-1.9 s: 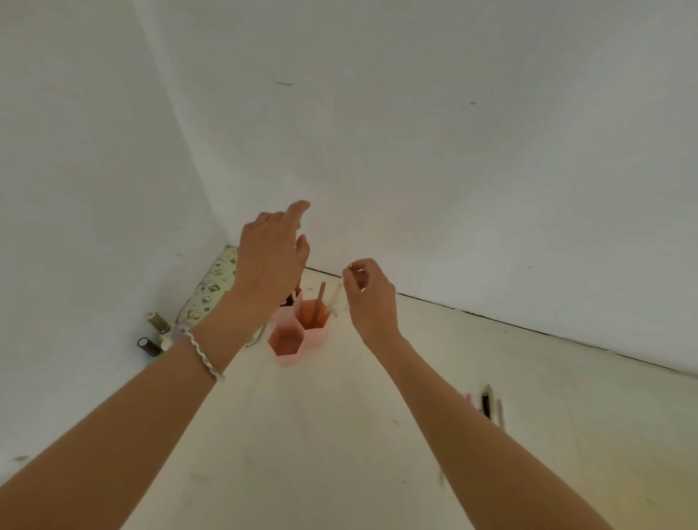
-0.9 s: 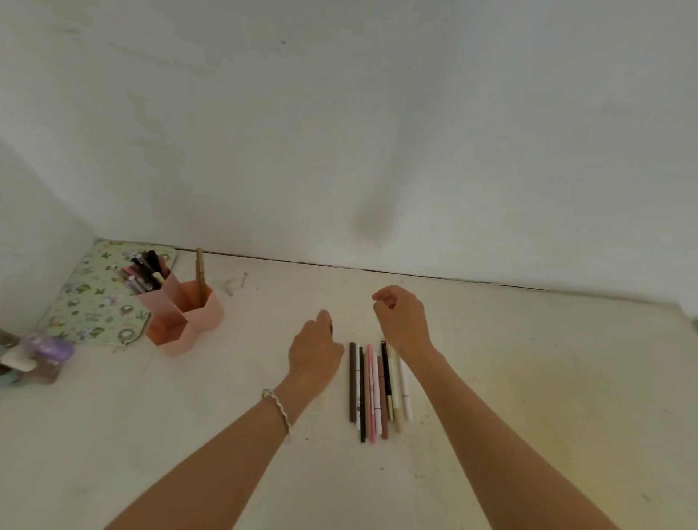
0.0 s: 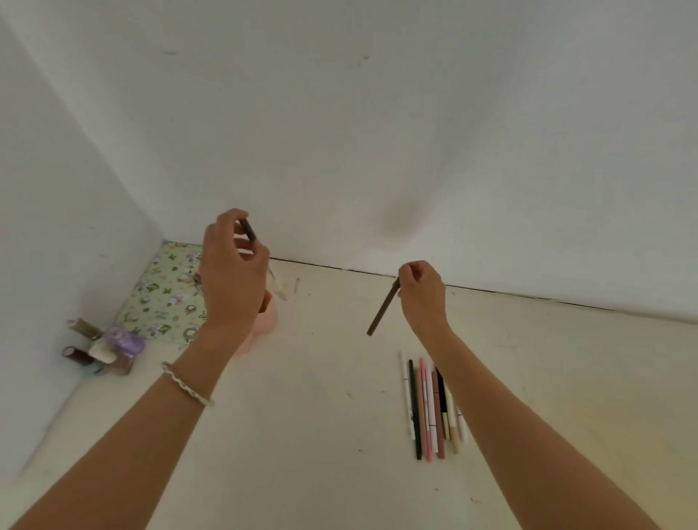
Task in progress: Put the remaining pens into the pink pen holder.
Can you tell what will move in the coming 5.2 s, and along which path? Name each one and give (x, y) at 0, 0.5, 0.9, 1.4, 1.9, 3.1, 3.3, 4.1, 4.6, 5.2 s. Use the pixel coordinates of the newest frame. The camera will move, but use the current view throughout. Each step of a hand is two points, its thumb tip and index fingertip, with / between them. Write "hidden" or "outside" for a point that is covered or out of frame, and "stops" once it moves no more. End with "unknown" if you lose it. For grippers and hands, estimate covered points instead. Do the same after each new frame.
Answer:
cream pen with grey cap: (263, 259) (245, 285) stops
dark brown pen: (384, 306) (280, 267) (275, 280) (268, 295) stops
slim white pen: (406, 396) (406, 396) (407, 401) (408, 408) (389, 316) hidden hidden hidden hidden hidden
slim black pen: (414, 410) (414, 410) (414, 410) (414, 410) (414, 411) (318, 288) (289, 264) (266, 285) stops
tan pen: (421, 411) (421, 411) (421, 411) (421, 411) (421, 411) (421, 411) (421, 411) (421, 411) (423, 420) (405, 364)
white pen: (458, 417) (458, 417) (458, 417) (458, 417) (458, 417) (458, 417) (458, 417) (458, 417) (458, 417) (470, 404)
left hand: (257, 241)/(246, 215) (211, 247)/(212, 220) (289, 283)/(293, 269) (403, 378)/(400, 356) (390, 331)/(382, 290) (251, 260)/(250, 245) (222, 252)/(225, 237) (391, 365)/(381, 346) (421, 375)/(416, 373) (403, 339)/(402, 318)
right hand: (405, 269)/(398, 275) (297, 248)/(296, 243) (323, 261)/(322, 246) (456, 309)/(444, 300) (419, 356)/(424, 369) (342, 248)/(337, 242) (321, 229)/(317, 225) (416, 316)/(397, 296) (480, 348)/(465, 337) (460, 382)/(461, 371)

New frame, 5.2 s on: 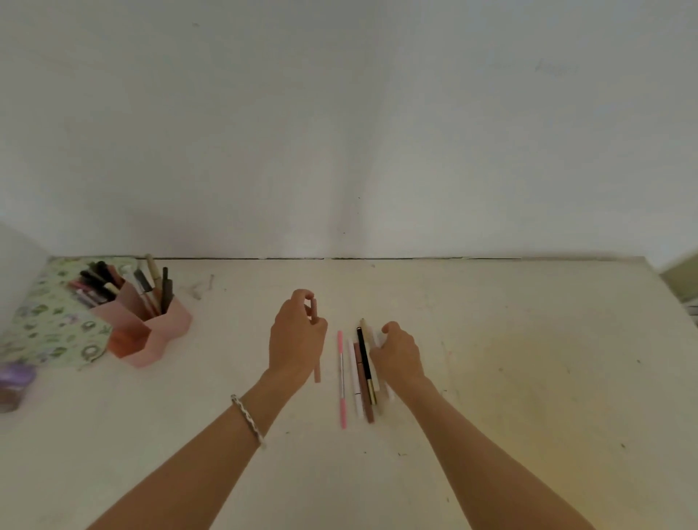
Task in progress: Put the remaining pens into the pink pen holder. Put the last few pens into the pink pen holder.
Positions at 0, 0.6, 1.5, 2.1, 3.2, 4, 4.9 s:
white pen: (384, 366) (240, 276) (189, 292) (154, 303) stops
pink and silver pen: (341, 379) (341, 379) (341, 379) (341, 379) (264, 279) (156, 281) (156, 281)
thin grey pen: hidden hidden (379, 359) (379, 359) (347, 302) (141, 259) hidden
left hand: (317, 317)/(314, 296) (119, 261)/(120, 242) (137, 267)/(141, 238) (336, 338)/(321, 349) (255, 246)/(248, 220) (87, 245)/(90, 225) (343, 350)/(342, 338)
right hand: (382, 348)/(383, 338) (241, 274)/(248, 247) (188, 291)/(175, 267) (388, 304)/(383, 282) (351, 286)/(358, 263) (168, 243)/(174, 221) (373, 301)/(361, 292)

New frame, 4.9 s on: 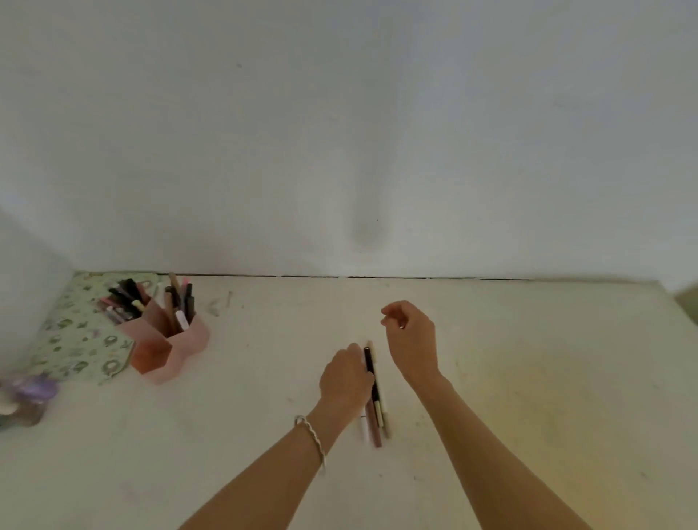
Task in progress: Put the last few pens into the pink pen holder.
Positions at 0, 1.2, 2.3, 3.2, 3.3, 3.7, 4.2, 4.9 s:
white pen with dark band: (363, 407) (325, 306) hidden hidden hidden hidden hidden hidden
long cream pen: (380, 390) (401, 389) (214, 261) (178, 293) (178, 293) (178, 293) (178, 293) hidden
rose brown pen: (373, 420) (373, 420) (373, 420) (373, 420) (372, 410) (364, 336) (323, 300) hidden
black and gold pen: (374, 387) (374, 387) (374, 387) (374, 387) (374, 387) (374, 387) (387, 340) (250, 286)
left hand: (362, 370)/(361, 359) (323, 308)/(326, 285) (107, 249)/(107, 235) (353, 364)/(349, 365) (377, 368)/(355, 364) (357, 329)/(363, 307) (322, 296)/(324, 264) (164, 289)/(160, 293)
right hand: (393, 323)/(381, 314) (400, 370)/(397, 365) (233, 252)/(247, 224) (372, 294)/(371, 260) (388, 300)/(389, 266) (416, 323)/(413, 297) (393, 347)/(392, 309) (255, 281)/(274, 247)

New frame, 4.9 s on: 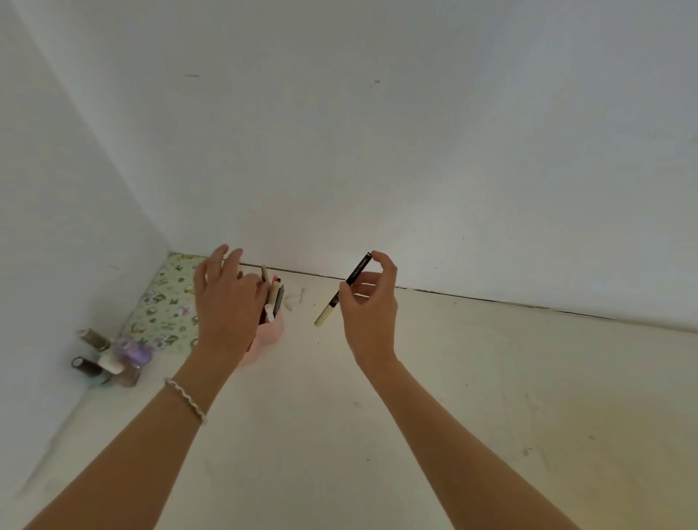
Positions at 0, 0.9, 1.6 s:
pink pen holder: (265, 333) (243, 329) (246, 292)
left hand: (257, 280)/(252, 283) (257, 297)/(206, 262) (244, 264)/(225, 240)
right hand: (346, 284)/(369, 253) (234, 321)/(280, 269) (247, 275)/(279, 234)

